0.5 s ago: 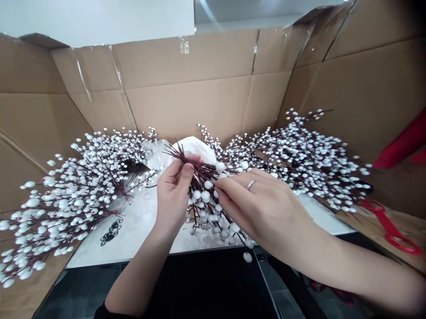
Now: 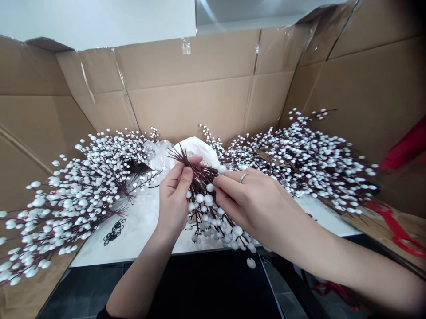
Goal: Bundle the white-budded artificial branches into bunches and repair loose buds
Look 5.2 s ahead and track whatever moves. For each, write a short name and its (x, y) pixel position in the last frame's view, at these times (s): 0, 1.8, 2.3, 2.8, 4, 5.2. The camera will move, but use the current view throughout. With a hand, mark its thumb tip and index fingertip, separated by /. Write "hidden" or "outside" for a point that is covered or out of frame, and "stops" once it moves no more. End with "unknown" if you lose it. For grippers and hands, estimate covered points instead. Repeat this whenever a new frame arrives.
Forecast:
bunch of white-budded branches: (216, 204) (229, 213) (233, 183) (179, 136) (210, 113) (142, 144)
left hand: (190, 166)/(199, 159) (152, 176)/(170, 176) (148, 153)/(158, 151) (215, 184)/(231, 192) (138, 194)/(136, 186) (109, 183)/(104, 180)

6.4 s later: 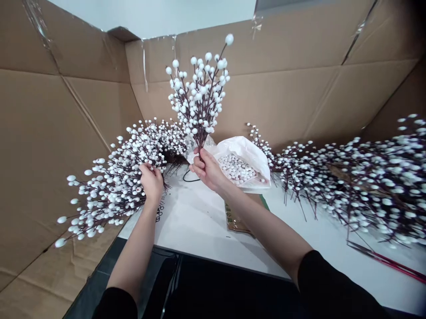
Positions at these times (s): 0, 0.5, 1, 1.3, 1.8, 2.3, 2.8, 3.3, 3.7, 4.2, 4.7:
bunch of white-budded branches: (199, 99) (183, 89) (185, 76) (193, 85) (207, 76) (254, 71) (293, 57) (315, 50) (310, 56) (315, 58) (270, 64)
left hand: (155, 168)/(151, 165) (157, 168)/(155, 166) (158, 169)/(157, 164) (158, 169)/(158, 162) (159, 169)/(159, 164) (179, 168)/(179, 166) (276, 124)/(269, 126) (276, 127)/(259, 125) (266, 129)/(257, 135) (269, 128)/(255, 136) (255, 132)/(250, 153)
right hand: (200, 146)/(197, 153) (196, 148)/(195, 161) (194, 153)/(193, 164) (195, 153)/(194, 159) (200, 150)/(196, 155) (243, 152)/(238, 159) (278, 132)/(274, 146) (272, 134)/(271, 144) (270, 136)/(270, 146) (269, 137)/(269, 146) (260, 144)/(260, 156)

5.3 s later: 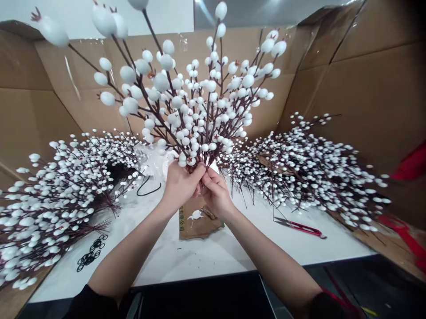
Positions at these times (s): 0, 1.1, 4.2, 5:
left hand: (204, 164)/(200, 182) (199, 155)/(199, 171) (197, 170)/(194, 175) (201, 171)/(198, 171)
right hand: (203, 173)/(199, 178) (197, 172)/(200, 185) (193, 181)/(191, 193) (191, 182)/(188, 191)

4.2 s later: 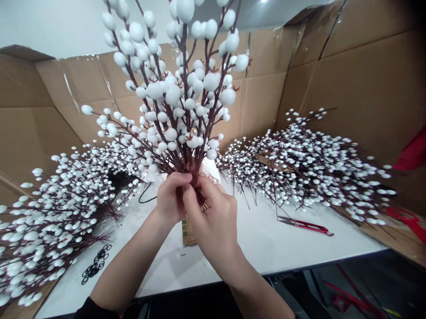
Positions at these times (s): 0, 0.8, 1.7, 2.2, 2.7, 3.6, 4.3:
bunch of white-budded branches: (176, 106) (176, 111) (175, 120) (163, 135) (125, 136) (91, 111) (142, 129)
bunch of white-budded branches: hidden hidden hidden (65, 205) (75, 202) (67, 201) (50, 204)
left hand: (192, 174)/(190, 180) (196, 175)/(193, 176) (192, 180)/(189, 182) (114, 220)/(107, 218) (107, 208)/(107, 209) (108, 204)/(110, 203) (105, 210)/(106, 213)
right hand: (189, 186)/(188, 198) (188, 187)/(186, 195) (181, 187)/(182, 193) (156, 190)/(156, 194) (120, 178)/(117, 180) (103, 160)/(105, 170) (138, 174)/(135, 180)

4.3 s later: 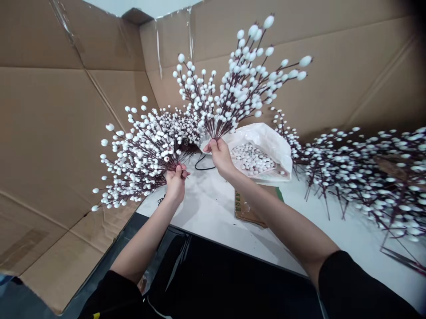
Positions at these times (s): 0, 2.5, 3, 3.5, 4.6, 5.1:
bunch of white-budded branches: (230, 93) hidden (219, 98) (172, 105) (147, 109) (131, 144)
bunch of white-budded branches: (152, 146) (137, 117) (130, 146) (81, 173) (67, 229) (72, 230)
left hand: (181, 163)/(182, 165) (182, 142)/(185, 143) (182, 169)/(185, 174) (155, 181)/(159, 178) (136, 208)/(136, 215) (135, 199)/(140, 197)

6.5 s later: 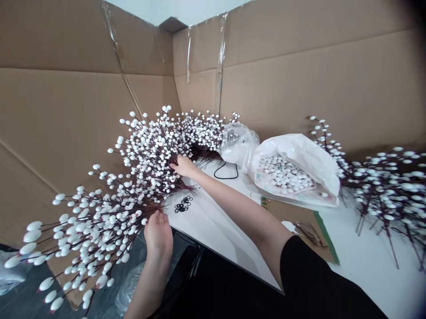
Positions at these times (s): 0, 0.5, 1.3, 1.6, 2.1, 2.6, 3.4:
bunch of white-budded branches: (93, 232) (93, 239) (101, 207) (102, 208) (97, 230) (136, 214) (136, 214)
left hand: (159, 211)/(157, 207) (153, 226)/(152, 220) (135, 211)/(146, 205) (136, 208)/(148, 202) unknown
right hand: (170, 164)/(176, 160) (166, 170)/(168, 168) (153, 206)/(154, 206) (155, 201)/(155, 201) (156, 230)/(154, 228) (300, 246)/(278, 243) (401, 190)/(397, 195)

